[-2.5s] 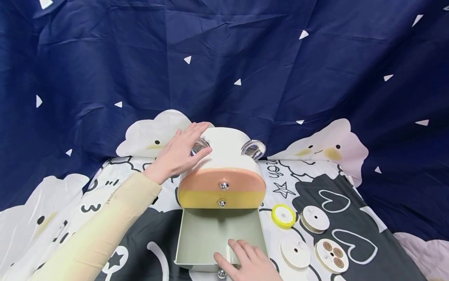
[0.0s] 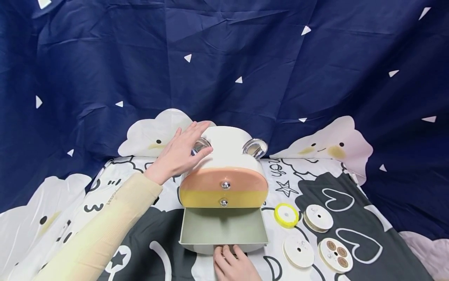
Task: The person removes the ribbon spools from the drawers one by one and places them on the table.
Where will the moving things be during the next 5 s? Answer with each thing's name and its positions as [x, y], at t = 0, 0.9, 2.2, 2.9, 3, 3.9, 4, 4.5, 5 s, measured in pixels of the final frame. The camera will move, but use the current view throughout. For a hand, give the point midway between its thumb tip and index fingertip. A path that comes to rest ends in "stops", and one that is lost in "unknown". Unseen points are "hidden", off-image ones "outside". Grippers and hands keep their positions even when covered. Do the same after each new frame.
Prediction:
pale green drawer with silver knob: [224, 229] [223, 221] [223, 214] stops
right hand: [221, 258] [223, 238] [222, 222] [222, 219] [223, 219] [223, 219] [223, 219] [228, 220] [242, 218]

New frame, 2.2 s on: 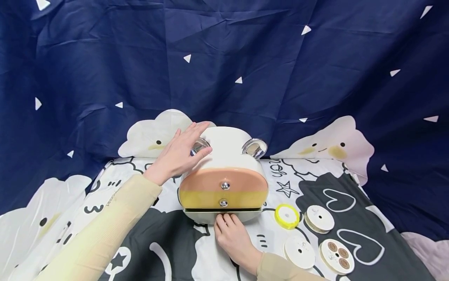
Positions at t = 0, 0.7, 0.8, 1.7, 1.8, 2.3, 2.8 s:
right hand: [223, 223] [222, 220] [223, 220] [223, 220] [223, 220] [228, 221] [242, 219]

